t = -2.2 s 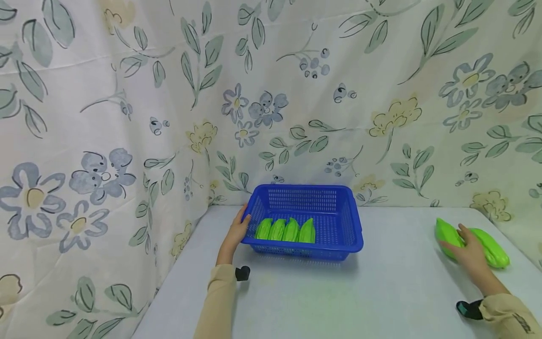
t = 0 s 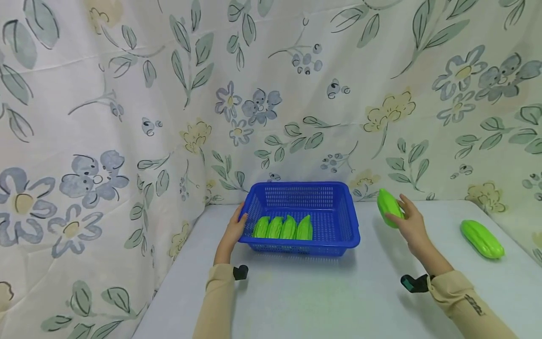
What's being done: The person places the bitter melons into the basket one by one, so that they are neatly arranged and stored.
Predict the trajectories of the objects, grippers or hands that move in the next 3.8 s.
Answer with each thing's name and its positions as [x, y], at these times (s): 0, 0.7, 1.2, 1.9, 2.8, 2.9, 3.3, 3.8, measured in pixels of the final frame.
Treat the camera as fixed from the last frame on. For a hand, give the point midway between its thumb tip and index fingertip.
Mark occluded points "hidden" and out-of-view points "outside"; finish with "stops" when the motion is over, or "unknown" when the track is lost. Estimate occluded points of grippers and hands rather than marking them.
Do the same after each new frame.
green bitter melon: [389, 208] [371, 202] [365, 200] [358, 198] [338, 197] [335, 199] [327, 200] [324, 204]
right hand: [396, 203] [378, 198] unknown

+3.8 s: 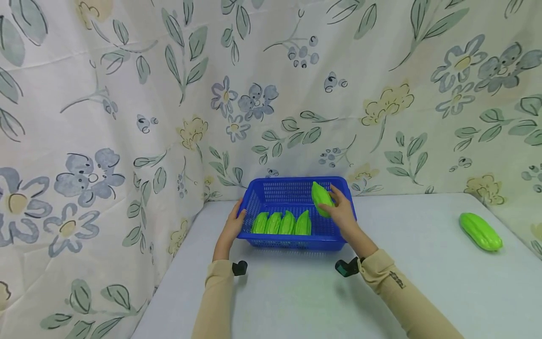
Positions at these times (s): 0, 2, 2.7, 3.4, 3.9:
green bitter melon: [322, 200] [318, 225] stops
right hand: [327, 194] [325, 207] [324, 207] [329, 200] [357, 196]

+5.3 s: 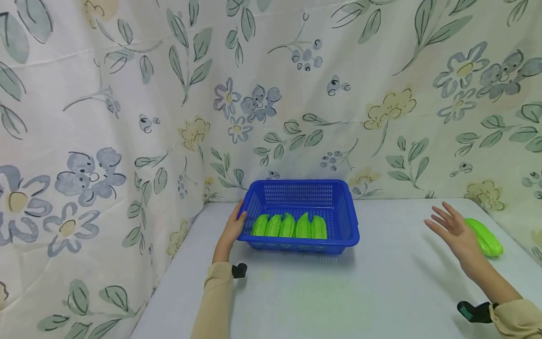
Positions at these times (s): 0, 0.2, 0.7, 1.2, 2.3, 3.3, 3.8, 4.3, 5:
green bitter melon: [484, 237] [484, 237] [484, 237] [484, 237] [484, 237] [475, 236] [470, 234] [457, 227] [429, 213]
right hand: [439, 213] [447, 214] [466, 217] [484, 221] [514, 236] [490, 234] [486, 232] [473, 224] [443, 211]

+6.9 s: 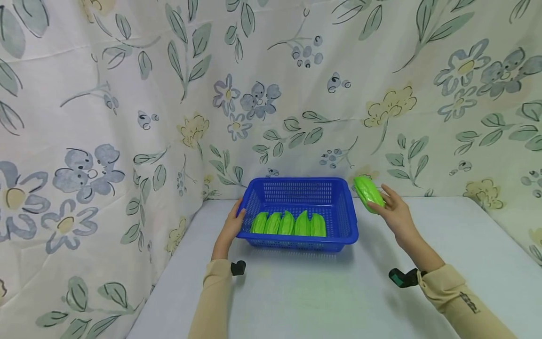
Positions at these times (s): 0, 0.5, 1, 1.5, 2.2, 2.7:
green bitter melon: [369, 193] [355, 195] [341, 201] [339, 204] [333, 226] [333, 226]
right hand: [378, 193] [363, 193] [350, 198] stops

